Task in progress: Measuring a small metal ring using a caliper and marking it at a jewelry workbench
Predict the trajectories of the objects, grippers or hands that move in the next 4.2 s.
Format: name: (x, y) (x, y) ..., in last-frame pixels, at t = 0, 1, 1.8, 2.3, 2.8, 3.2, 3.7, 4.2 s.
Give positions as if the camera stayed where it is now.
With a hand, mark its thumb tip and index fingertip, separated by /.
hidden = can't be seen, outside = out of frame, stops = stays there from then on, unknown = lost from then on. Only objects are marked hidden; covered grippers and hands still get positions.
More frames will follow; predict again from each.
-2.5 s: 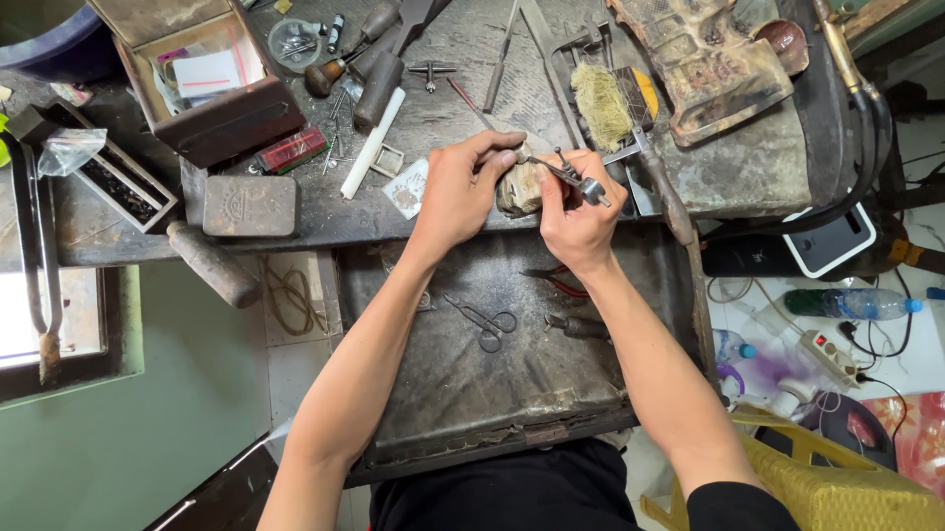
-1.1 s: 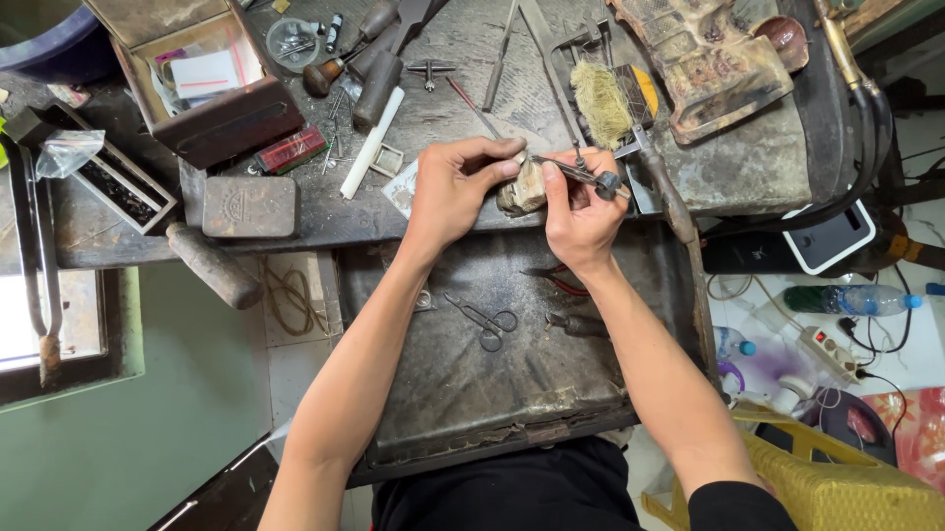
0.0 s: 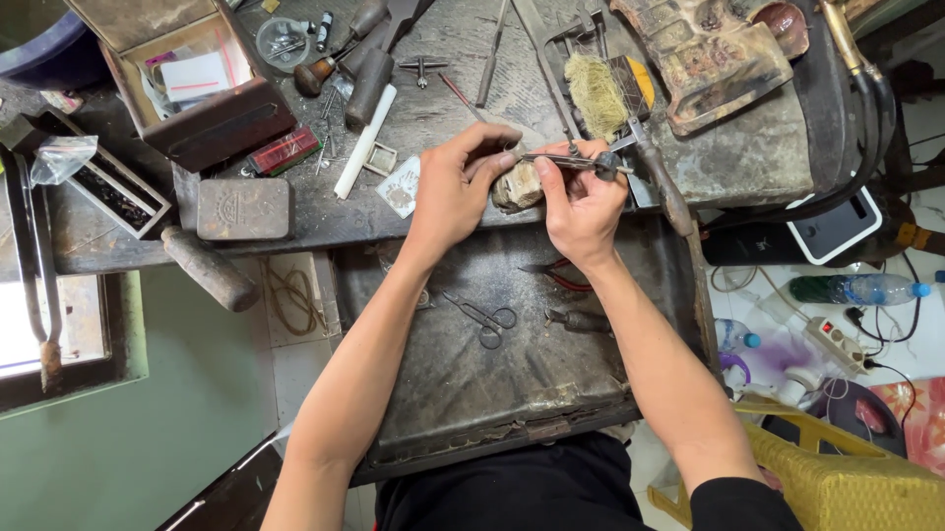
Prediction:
metal divider caliper: (577, 161) (568, 164) stops
left hand: (511, 155)/(518, 131) (513, 156)/(517, 141) (514, 155)/(514, 149) (516, 156)/(515, 150) (514, 156)/(514, 151) (513, 151)/(508, 149) stops
right hand: (544, 154)/(553, 157) (537, 154)/(543, 161) (534, 152)/(540, 166) (530, 155)/(547, 185) (531, 154)/(540, 173) stops

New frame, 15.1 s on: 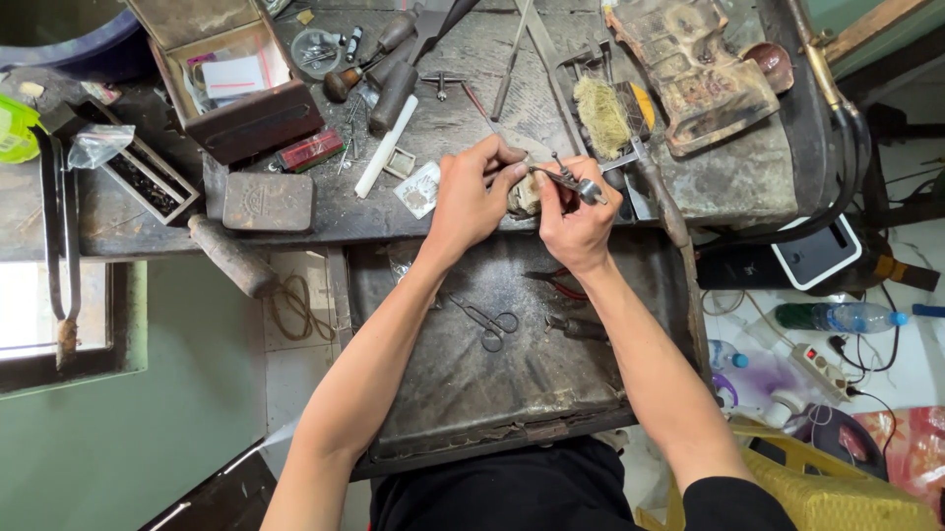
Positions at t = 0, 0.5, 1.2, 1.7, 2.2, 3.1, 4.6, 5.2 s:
small metal ring: (529, 164) (516, 152) (512, 152) (517, 155) (518, 163) (499, 167) (500, 167) hidden
metal divider caliper: (569, 181) (584, 200) (504, 297) stops
jeweler's saw with wooden handle: (631, 139) (631, 139) (631, 139) (632, 140) (629, 130) (600, 180) (543, 258) (579, 180)
white wax candle stick: (387, 146) (387, 146) (387, 146) (387, 146) (387, 146) (387, 146) (424, 121) (413, 129)
left hand: (524, 166)/(521, 163) (515, 162)/(525, 122) (511, 164)/(505, 116) (514, 170)/(509, 120) (516, 172)/(521, 144) (489, 170)/(499, 151) (408, 159)/(413, 157) (507, 172)/(516, 157)
right hand: (538, 166)/(550, 187) (541, 193)/(548, 196) (503, 259)/(517, 260) (628, 170)/(644, 148) (657, 186)/(667, 150) (581, 255)/(583, 227) (526, 269)/(518, 250) (564, 259)/(564, 233)

